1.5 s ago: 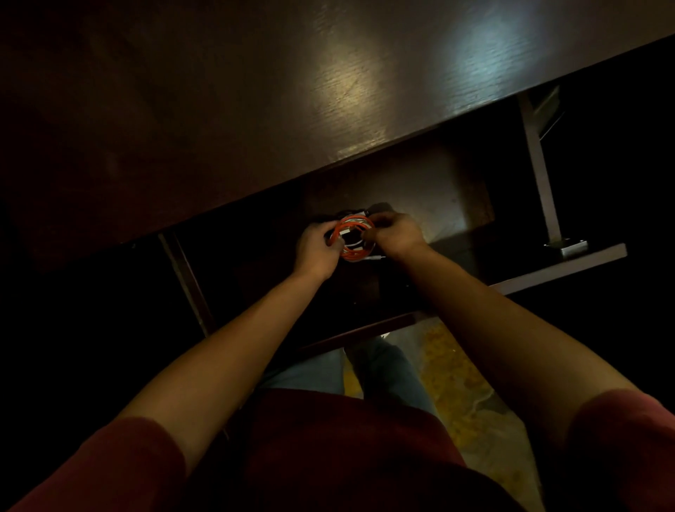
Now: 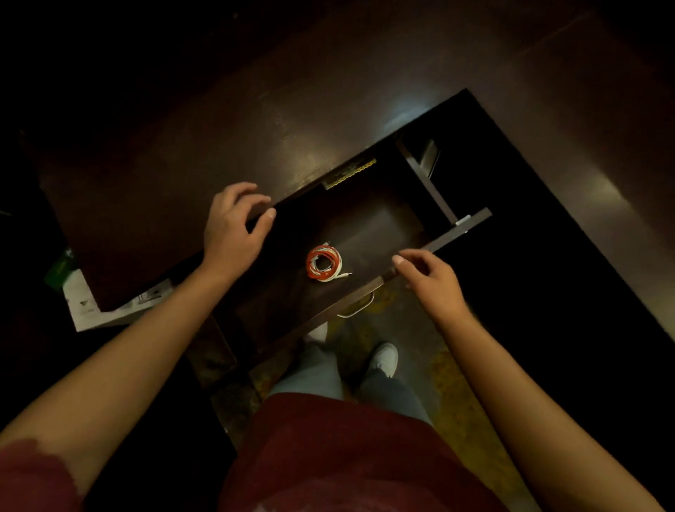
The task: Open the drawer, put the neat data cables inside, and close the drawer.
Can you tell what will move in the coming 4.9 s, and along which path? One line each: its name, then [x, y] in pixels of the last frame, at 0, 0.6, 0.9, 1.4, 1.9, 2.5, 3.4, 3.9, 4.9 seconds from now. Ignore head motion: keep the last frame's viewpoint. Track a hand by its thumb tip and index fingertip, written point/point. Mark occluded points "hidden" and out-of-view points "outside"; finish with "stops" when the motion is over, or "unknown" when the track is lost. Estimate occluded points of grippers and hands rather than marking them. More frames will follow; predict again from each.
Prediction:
dark wooden drawer: [340, 259] [331, 269] [332, 271] [334, 264] [323, 251] [314, 227] [303, 207] [300, 199] [299, 202]
left hand: [269, 211]/[265, 203] [271, 188]/[267, 163] stops
right hand: [395, 258]/[398, 255] [358, 307]/[375, 294] [349, 311]/[372, 295] [343, 302]/[377, 286] [327, 281]/[361, 264] [311, 250]/[346, 237] [289, 216]/[323, 205] [289, 209]/[313, 192] [296, 206]/[307, 192]

